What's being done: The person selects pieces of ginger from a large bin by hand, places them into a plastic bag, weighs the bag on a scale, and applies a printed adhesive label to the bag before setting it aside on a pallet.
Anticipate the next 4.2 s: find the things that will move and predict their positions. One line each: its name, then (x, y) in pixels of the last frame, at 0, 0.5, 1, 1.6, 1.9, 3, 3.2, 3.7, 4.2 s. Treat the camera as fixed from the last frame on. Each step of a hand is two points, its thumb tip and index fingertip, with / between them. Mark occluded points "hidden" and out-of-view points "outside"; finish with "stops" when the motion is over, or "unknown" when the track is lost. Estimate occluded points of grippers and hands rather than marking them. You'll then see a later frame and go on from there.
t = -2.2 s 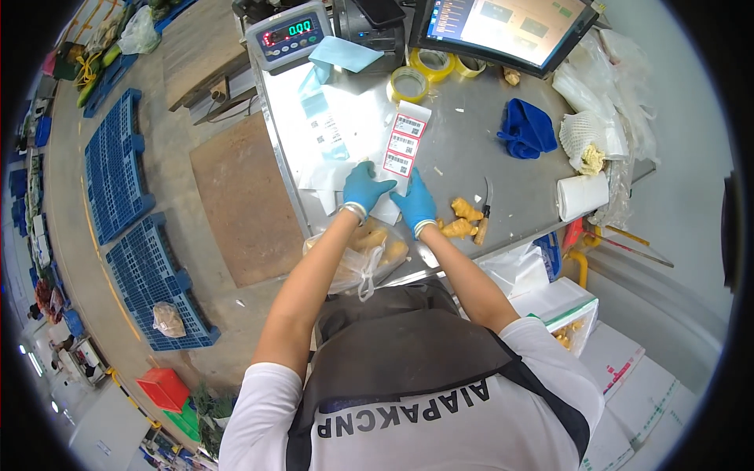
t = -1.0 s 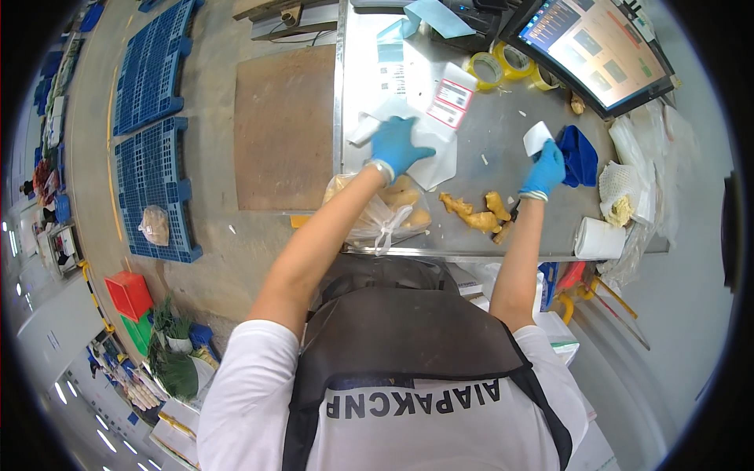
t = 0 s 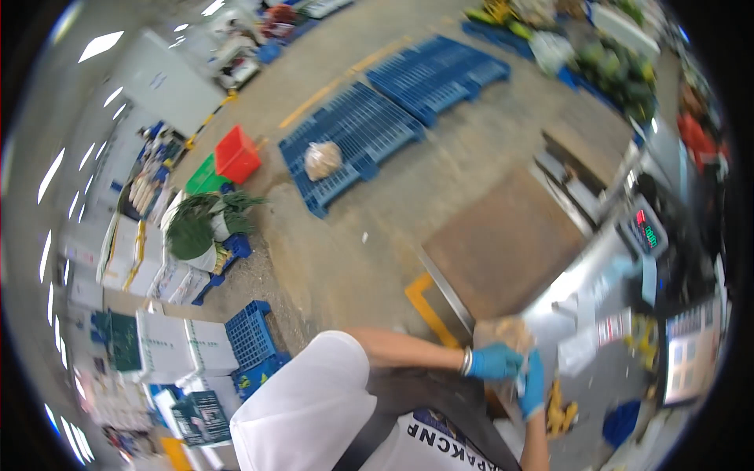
knotted clear bag of ginger: (504, 344) (374, 295) (342, 266) (328, 223) (336, 196) (330, 162) (330, 159) (333, 132) (333, 132)
left hand: (513, 377)/(514, 376) (362, 312)/(362, 319) (314, 255)/(317, 266) (289, 179)/(297, 187) (299, 177)/(302, 182) (321, 141)/(322, 144) (321, 143)/(323, 146) (314, 187)/(320, 189) (313, 206)/(315, 208)
right hand: (513, 372)/(528, 350) (386, 306)/(382, 288) (345, 260)/(344, 248) (332, 211)/(335, 211) (332, 174)/(334, 172) (359, 149)/(366, 157) (354, 158)/(361, 165) (338, 206)/(344, 210) (343, 261)/(350, 268)

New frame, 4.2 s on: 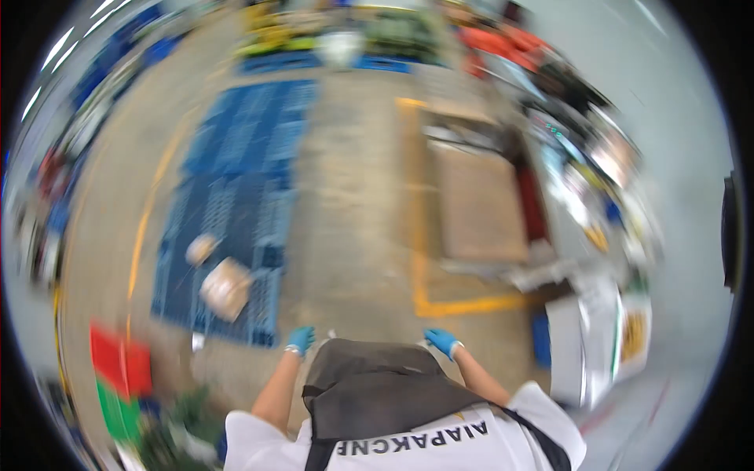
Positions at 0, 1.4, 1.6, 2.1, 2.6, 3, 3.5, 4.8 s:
clear plastic bag with handles: hidden hidden hidden (533, 307) (580, 322) (594, 295) (588, 254) (577, 240)
bunch of ginger pieces: (597, 239) (597, 239) (597, 239) (597, 239) (597, 239) (597, 239) (597, 239) (612, 251)
left hand: (307, 331)/(310, 332) (571, 260)/(572, 257) (570, 261)/(570, 257) (569, 260)/(569, 255) (591, 307)/(582, 298) (588, 290)/(584, 292) (570, 236)/(569, 235) (570, 241)/(558, 226)
right hand: (420, 333)/(420, 333) (551, 287)/(544, 285) (528, 288)/(524, 287) (537, 324)/(532, 327) (584, 334)/(582, 334) (601, 307)/(602, 310) (597, 273)/(598, 278) (611, 241)/(600, 244)

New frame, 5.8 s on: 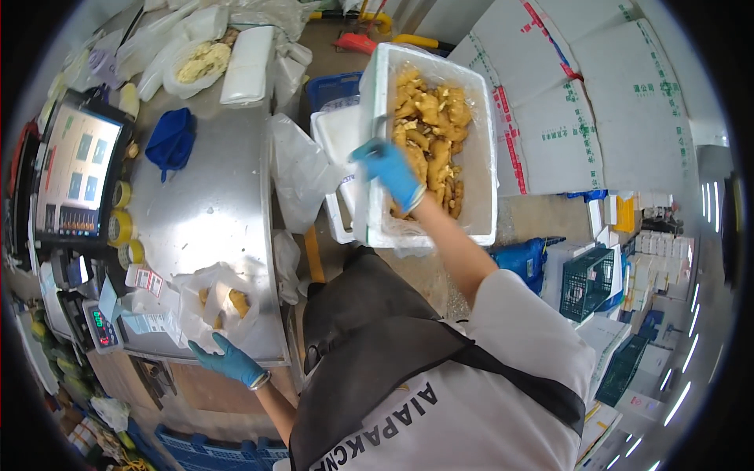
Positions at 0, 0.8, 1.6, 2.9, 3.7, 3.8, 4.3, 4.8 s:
clear plastic bag with handles: (216, 306) (214, 303) (214, 303) (214, 303) (214, 303) (214, 303) (223, 301) (222, 288)
curved knife with wooden handle: (379, 132) (478, 163) (497, 122) (454, 191) hidden hidden hidden hidden
large ginger cluster: hidden (435, 170) (381, 118) (422, 231) (400, 175) (377, 189) (303, 312) (266, 327)
left hand: (214, 331)/(191, 336) (426, 136)/(420, 135) (373, 119)/(367, 114) (422, 241)/(425, 227) (360, 182)/(361, 176) (336, 204)/(337, 198) (218, 321)/(202, 316) (248, 348)/(243, 344)
right hand: (360, 161)/(361, 151) (462, 163)/(461, 166) (478, 130)/(478, 131) (447, 210)/(438, 208) (445, 165)/(425, 164) (417, 178)/(396, 172) (287, 281)/(278, 293) (261, 305)/(256, 317)

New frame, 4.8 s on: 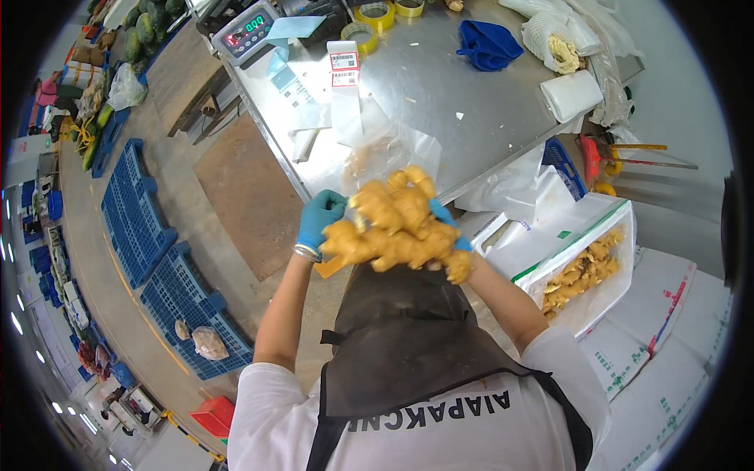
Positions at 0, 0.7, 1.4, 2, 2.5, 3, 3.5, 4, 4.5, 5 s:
clear plastic bag with handles: (391, 157) (396, 164) (404, 167) (390, 161) (375, 159) (356, 161) (361, 153) (381, 154) stops
curved knife with wooden handle: hidden hidden hidden hidden (396, 209) (381, 248) (416, 191) (452, 129) hidden hidden
large ginger cluster: (395, 226) (476, 248) (504, 253) (433, 232) (401, 160) (378, 169) (376, 177) (387, 180) (379, 182) (379, 182)
left hand: (344, 212)/(344, 204) (400, 154)/(384, 163) (406, 164)/(388, 135) (351, 212)/(342, 204) (351, 229)/(351, 223) (329, 226)/(329, 215) (351, 202)/(314, 173) (392, 183)/(345, 146) (335, 209)/(320, 203) (345, 202)/(349, 210)
right hand: (432, 218)/(408, 215) (520, 239)/(491, 227) (526, 251)/(505, 229) (480, 216)/(452, 211) (408, 161)/(403, 162) (385, 215)/(381, 214) (419, 156)/(420, 154) (438, 129)/(439, 138) (418, 170)/(433, 146) (418, 156)/(431, 147)

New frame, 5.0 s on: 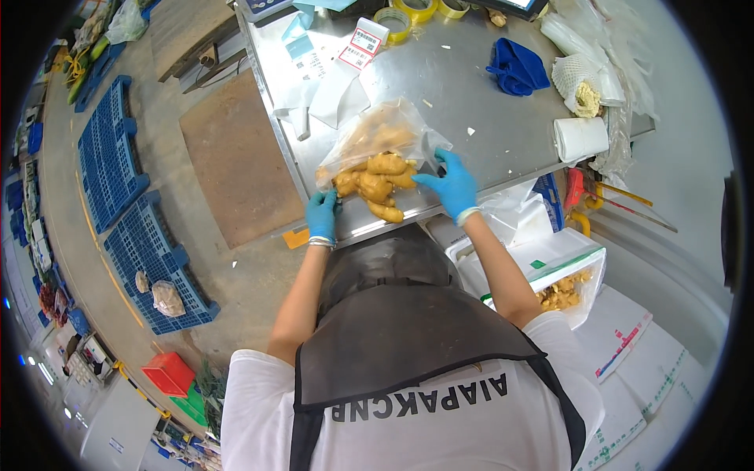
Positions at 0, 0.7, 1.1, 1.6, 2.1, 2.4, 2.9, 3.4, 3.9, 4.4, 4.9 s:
clear plastic bag with handles: (379, 148) (384, 161) (398, 153) (375, 167) (203, 226) (225, 215) (242, 182) (237, 187) (240, 191) (240, 194) (246, 193)
curved knife with wooden handle: hidden hidden (504, 162) (485, 180) (292, 251) (268, 230) (292, 211) (433, 161) (425, 156) stops
large ginger cluster: (377, 179) (387, 190) (401, 155) (367, 171) (183, 234) (210, 218) (206, 197) (206, 197) (206, 197) (206, 197) (232, 198)
left hand: (334, 189)/(336, 197) (370, 209)/(381, 206) (315, 182)/(336, 186) (257, 190)/(278, 189) (143, 236)/(147, 229) (189, 188)/(193, 185) (213, 180)/(209, 174) (273, 222)/(277, 220) (277, 168)/(289, 175) (255, 220)/(252, 220) (263, 215)/(253, 199)
right hand: (422, 165)/(436, 157) (420, 196)/(423, 202) (504, 114)/(483, 124) (474, 141)/(450, 142) (257, 239)/(259, 246) (248, 217)/(249, 228) (280, 200)/(281, 194) (431, 177)/(441, 155) (325, 170)/(323, 148) (269, 207)/(270, 185) (271, 209)/(269, 197)

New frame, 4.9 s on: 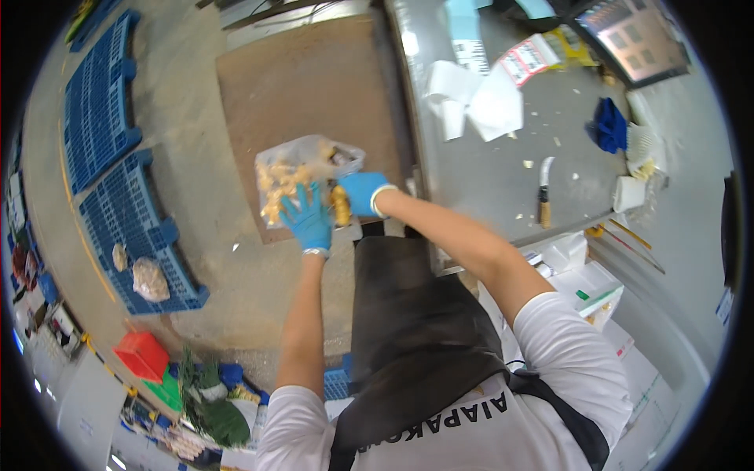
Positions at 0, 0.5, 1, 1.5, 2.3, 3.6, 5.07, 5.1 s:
clear plastic bag with handles: (303, 177) (306, 182) (301, 186) (370, 284) (520, 247) (500, 200) (483, 186) (486, 184)
large ginger cluster: (292, 183) (296, 186) (296, 186) (353, 253) (502, 217) (480, 174) stops
small ginger piece: (341, 206) (574, 188) (576, 200) stops
left hand: (320, 208)/(311, 185) (332, 240)/(332, 241) (332, 197)/(321, 193) (326, 339)/(337, 313) (500, 268)/(529, 236) (506, 267)/(496, 259) (492, 259)/(484, 248) (490, 259)/(483, 247)
right hand: (347, 205)/(342, 188) (562, 197)/(580, 180) (501, 221)/(510, 191) (375, 183)/(405, 108) (518, 276)/(508, 264) (511, 185)/(509, 178) (492, 197)/(491, 194) (493, 199)/(493, 196)

